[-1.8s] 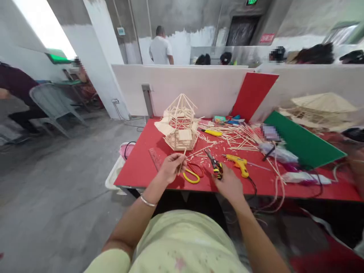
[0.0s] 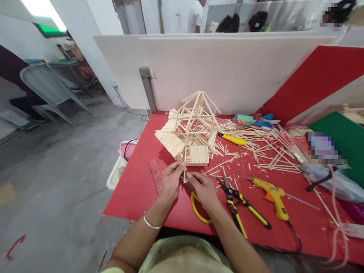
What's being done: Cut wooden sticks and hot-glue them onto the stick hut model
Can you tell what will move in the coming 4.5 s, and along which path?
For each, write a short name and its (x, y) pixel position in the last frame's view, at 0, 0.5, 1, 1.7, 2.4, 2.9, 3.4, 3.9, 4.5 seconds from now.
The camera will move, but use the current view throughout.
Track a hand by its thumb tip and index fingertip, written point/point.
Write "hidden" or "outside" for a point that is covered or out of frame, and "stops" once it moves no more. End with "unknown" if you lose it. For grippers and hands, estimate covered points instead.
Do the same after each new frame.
thin wooden stick: (185, 165) (192, 167) (207, 171) (196, 168) (194, 163) stops
left hand: (186, 164)/(185, 166) (192, 175)/(193, 175) (193, 173)/(194, 164) (184, 162)/(184, 161) (181, 161)/(182, 158) stops
right hand: (188, 174)/(185, 176) (189, 183)/(184, 176) (199, 185)/(196, 176) (203, 170)/(202, 169) (205, 166)/(205, 165) stops

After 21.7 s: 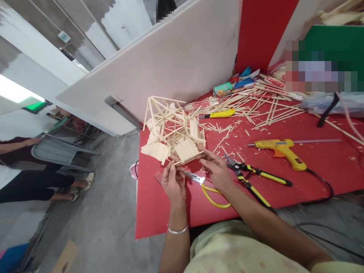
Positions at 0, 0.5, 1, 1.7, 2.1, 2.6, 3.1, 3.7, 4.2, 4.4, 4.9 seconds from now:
thin wooden stick: (188, 159) (188, 158) (188, 159) (188, 159) (188, 159) (186, 165) (184, 173) (178, 164) stops
left hand: (175, 166)/(174, 161) (175, 166)/(174, 161) (175, 166)/(174, 161) (175, 166)/(174, 161) (174, 165)/(175, 161) (170, 166)/(172, 166) (174, 172)/(179, 170) (178, 167)/(182, 172) (179, 166)/(184, 169) stops
right hand: (201, 160)/(199, 148) (201, 160)/(200, 148) (202, 160)/(199, 148) (201, 160)/(199, 147) (200, 160)/(198, 149) (200, 164)/(199, 166) (193, 190)/(196, 196) (184, 179)/(185, 184) stops

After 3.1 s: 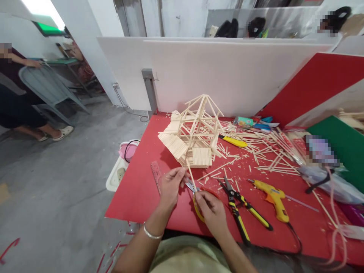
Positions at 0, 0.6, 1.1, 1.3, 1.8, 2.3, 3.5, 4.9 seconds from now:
thin wooden stick: (192, 176) (191, 165) (191, 165) (192, 165) (192, 166) (192, 166) (223, 182) (239, 184)
black and yellow snips: (237, 200) (237, 200) (237, 200) (237, 200) (237, 200) (237, 200) (235, 202) (245, 208)
left hand: (185, 170)/(187, 171) (191, 168)/(191, 174) (193, 167)/(193, 172) (193, 167)/(194, 172) (194, 166)/(194, 171) (194, 166)/(193, 173) (222, 188)/(223, 197) (236, 190)/(237, 198)
right hand: (197, 195)/(194, 202) (192, 182)/(187, 186) (192, 183)/(187, 185) (192, 183)/(187, 185) (193, 182)/(188, 185) (193, 182)/(188, 186) (243, 229)/(253, 205) (255, 227)/(243, 198)

